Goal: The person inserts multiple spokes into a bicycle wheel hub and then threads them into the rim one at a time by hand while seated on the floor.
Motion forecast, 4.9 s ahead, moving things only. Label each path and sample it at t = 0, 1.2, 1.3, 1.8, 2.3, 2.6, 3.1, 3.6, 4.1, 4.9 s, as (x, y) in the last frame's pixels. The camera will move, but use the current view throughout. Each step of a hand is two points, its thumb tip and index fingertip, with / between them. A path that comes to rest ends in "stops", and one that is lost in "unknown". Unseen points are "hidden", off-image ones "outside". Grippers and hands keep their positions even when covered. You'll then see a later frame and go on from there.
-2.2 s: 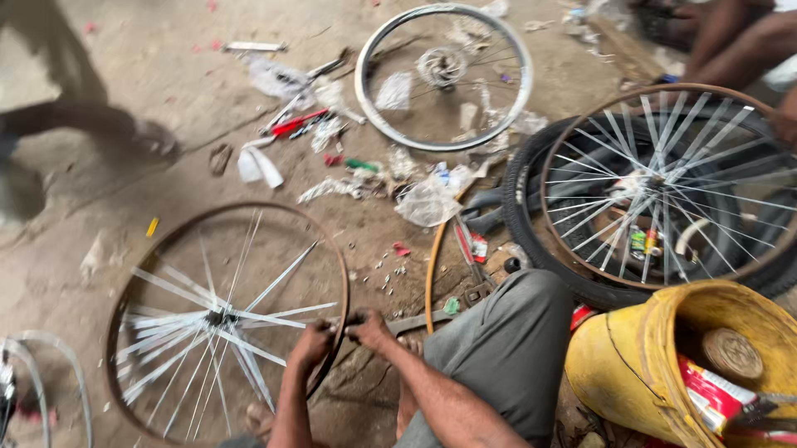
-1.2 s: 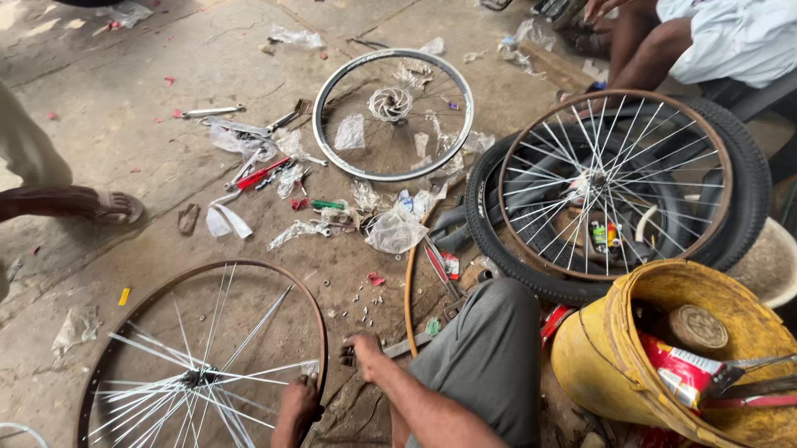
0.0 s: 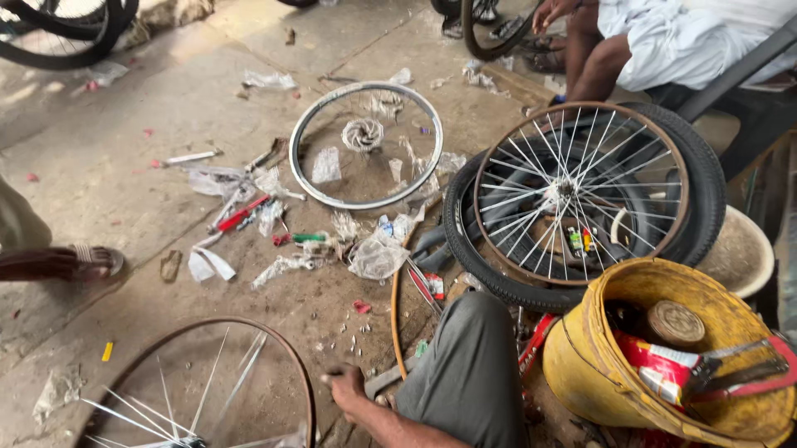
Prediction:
rusty bicycle wheel with loose silver spokes: (193, 436) (211, 368) (211, 362) (214, 389) (208, 391) (209, 389) (214, 399) (204, 400) (212, 411) (217, 394)
left hand: (332, 419)/(327, 423) (330, 366)/(324, 367) (314, 365)/(310, 369) (311, 394)/(309, 404) (306, 397)/(310, 407) (306, 397)/(300, 409) (316, 397)/(300, 393) (314, 402)/(319, 411) (320, 401)/(323, 407) (314, 392)/(319, 401)
right hand: (322, 379)/(324, 374) (328, 361)/(327, 360) (328, 366)/(331, 366) (335, 398)/(336, 395) (328, 406)/(326, 406) (326, 408)/(326, 406) (329, 413)/(330, 402) (320, 415)/(325, 403) (332, 409)/(329, 402) (332, 404)/(331, 398)

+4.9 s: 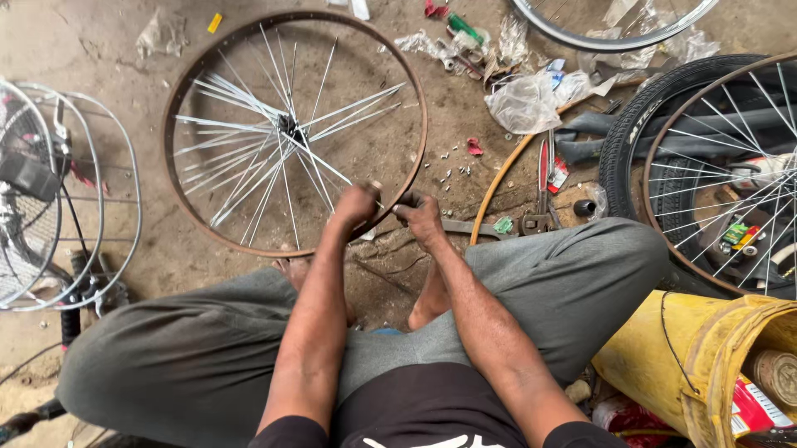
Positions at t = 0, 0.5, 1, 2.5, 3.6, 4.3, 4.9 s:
rusty bicycle wheel with loose silver spokes: (295, 132) (295, 136) (296, 140) (278, 144) (299, 146) (303, 138) (299, 137)
left hand: (381, 186)/(379, 195) (385, 202)/(381, 211) (352, 237)/(353, 234) (287, 156)/(297, 164) (348, 183)/(349, 185) (344, 184)/(343, 185) (342, 180)/(344, 181)
right hand: (394, 207)/(396, 202) (392, 212)/(393, 209) (328, 176)/(338, 148) (314, 180)/(304, 164) (305, 131)/(308, 143) (356, 125)/(348, 138) (346, 180)/(357, 185)

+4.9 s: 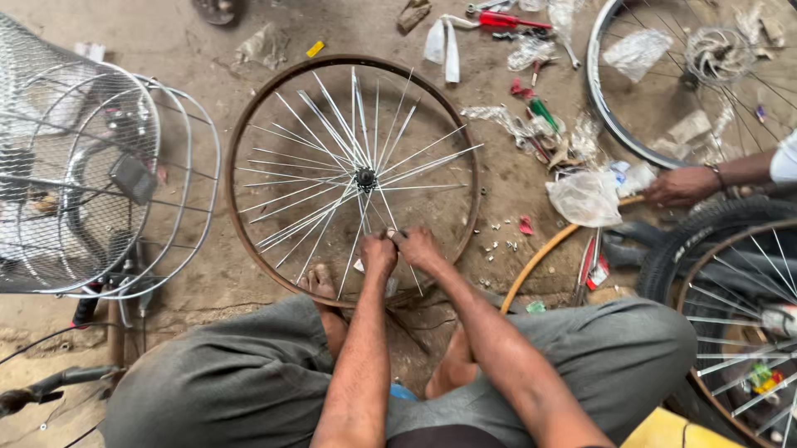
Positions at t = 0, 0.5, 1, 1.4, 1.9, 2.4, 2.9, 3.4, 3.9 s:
rusty bicycle wheel with loose silver spokes: (356, 180) (343, 174) (376, 183) (363, 179) (364, 184) (364, 187) (361, 195) stops
left hand: (388, 233)/(389, 233) (403, 241)/(406, 248) (433, 269)/(426, 263) (435, 251)/(431, 254) (440, 258)/(435, 257) (439, 261)/(434, 268) (441, 259)/(434, 260) (436, 264)/(428, 258) (440, 266)/(434, 269)
right hand: (392, 234)/(400, 239) (453, 275)/(444, 269) (471, 276)/(467, 268) (470, 266)/(467, 264) (455, 278)/(454, 270) (443, 280)/(447, 273) stops

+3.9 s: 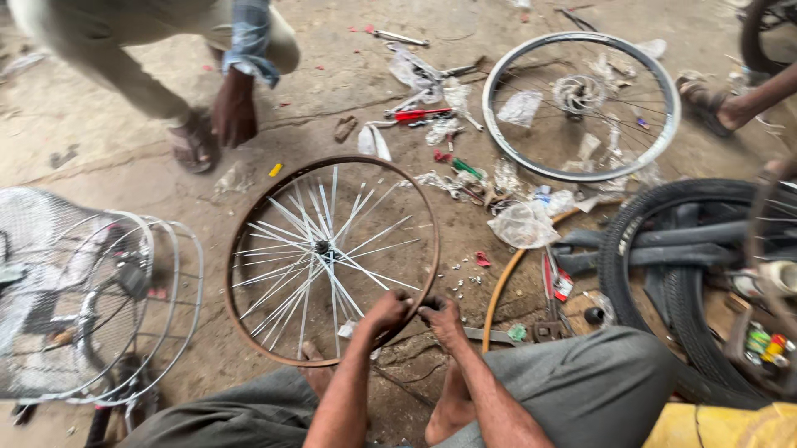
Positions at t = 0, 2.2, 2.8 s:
rusty bicycle wheel with loose silver spokes: (331, 259) (324, 244) (311, 250)
left hand: (412, 301)/(409, 307) (370, 320)/(364, 326) (376, 318)/(380, 318)
right hand: (419, 309)/(418, 306) (446, 283)/(451, 279) (457, 266)/(456, 259)

